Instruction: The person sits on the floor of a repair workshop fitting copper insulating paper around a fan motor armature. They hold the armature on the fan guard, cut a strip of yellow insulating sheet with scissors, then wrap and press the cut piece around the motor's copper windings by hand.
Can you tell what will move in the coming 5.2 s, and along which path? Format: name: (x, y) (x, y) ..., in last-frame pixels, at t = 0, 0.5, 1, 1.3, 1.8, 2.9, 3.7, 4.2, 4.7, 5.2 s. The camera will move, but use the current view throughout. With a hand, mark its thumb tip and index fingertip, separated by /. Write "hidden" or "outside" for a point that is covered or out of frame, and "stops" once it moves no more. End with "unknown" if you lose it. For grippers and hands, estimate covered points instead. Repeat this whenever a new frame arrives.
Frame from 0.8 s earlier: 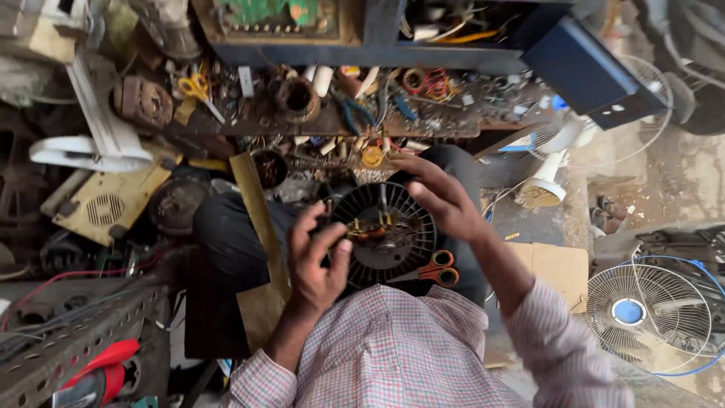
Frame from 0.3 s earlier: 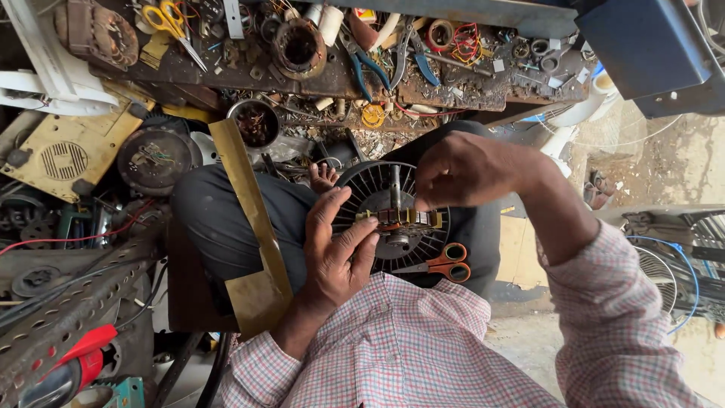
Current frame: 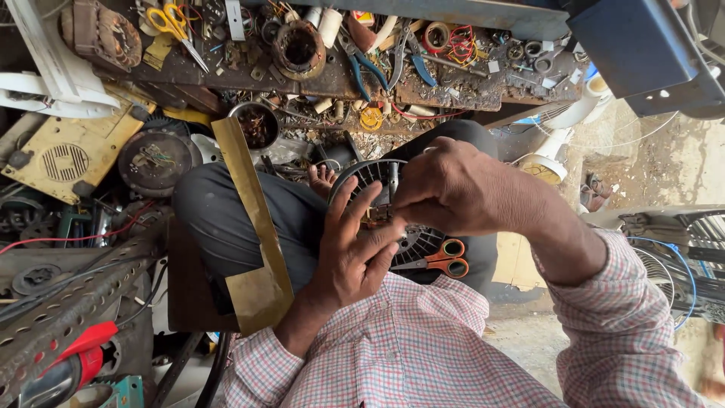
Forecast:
fan motor armature with steel shaft: (383, 215) (405, 216) stops
left hand: (393, 241)/(394, 223) (362, 188)/(356, 185) (422, 164)/(419, 164) (412, 179)/(409, 176) (411, 217)/(401, 214) (407, 247)/(397, 249) (413, 207)/(397, 203) (395, 227)/(387, 228) (406, 244)/(396, 241) (410, 207)/(408, 201)
right hand: (403, 220)/(406, 216) (417, 181)/(417, 174) (452, 206)/(454, 203) (427, 303)/(424, 295) (434, 170)/(435, 165) (429, 230)/(432, 225) (437, 175)/(438, 171) (432, 193)/(424, 184) (430, 225)/(430, 218) (432, 256)/(426, 244)

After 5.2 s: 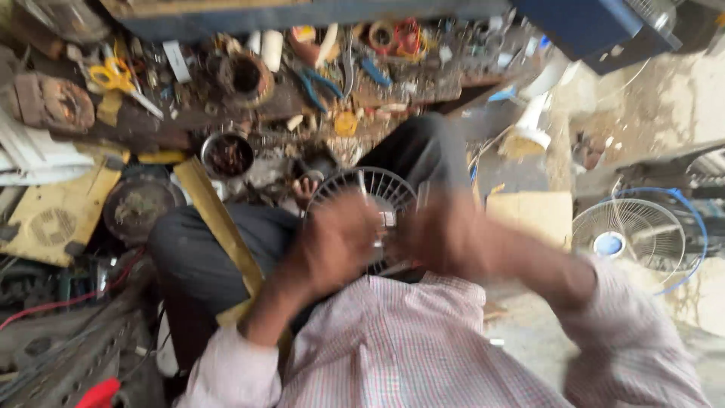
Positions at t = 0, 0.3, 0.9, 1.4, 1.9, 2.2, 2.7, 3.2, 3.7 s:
fan motor armature with steel shaft: (384, 220) (384, 220) (371, 222) (364, 221) (369, 220) (375, 219) (375, 216) (368, 222) (368, 222)
left hand: (376, 213)/(374, 206) (390, 194)/(378, 188) (361, 230)/(345, 202) (363, 237)/(341, 196) (369, 240)/(365, 225) (377, 225)/(371, 216) (375, 225)/(370, 217) (382, 197)/(377, 191) (391, 187)/(380, 182)
right hand: (409, 256)/(401, 244) (411, 178)/(405, 170) (402, 169)/(399, 165) (386, 164)/(388, 156) (387, 230)/(392, 216) (393, 230)/(396, 216) (371, 196)/(353, 199) (414, 246)/(404, 239) (421, 175)/(414, 174)

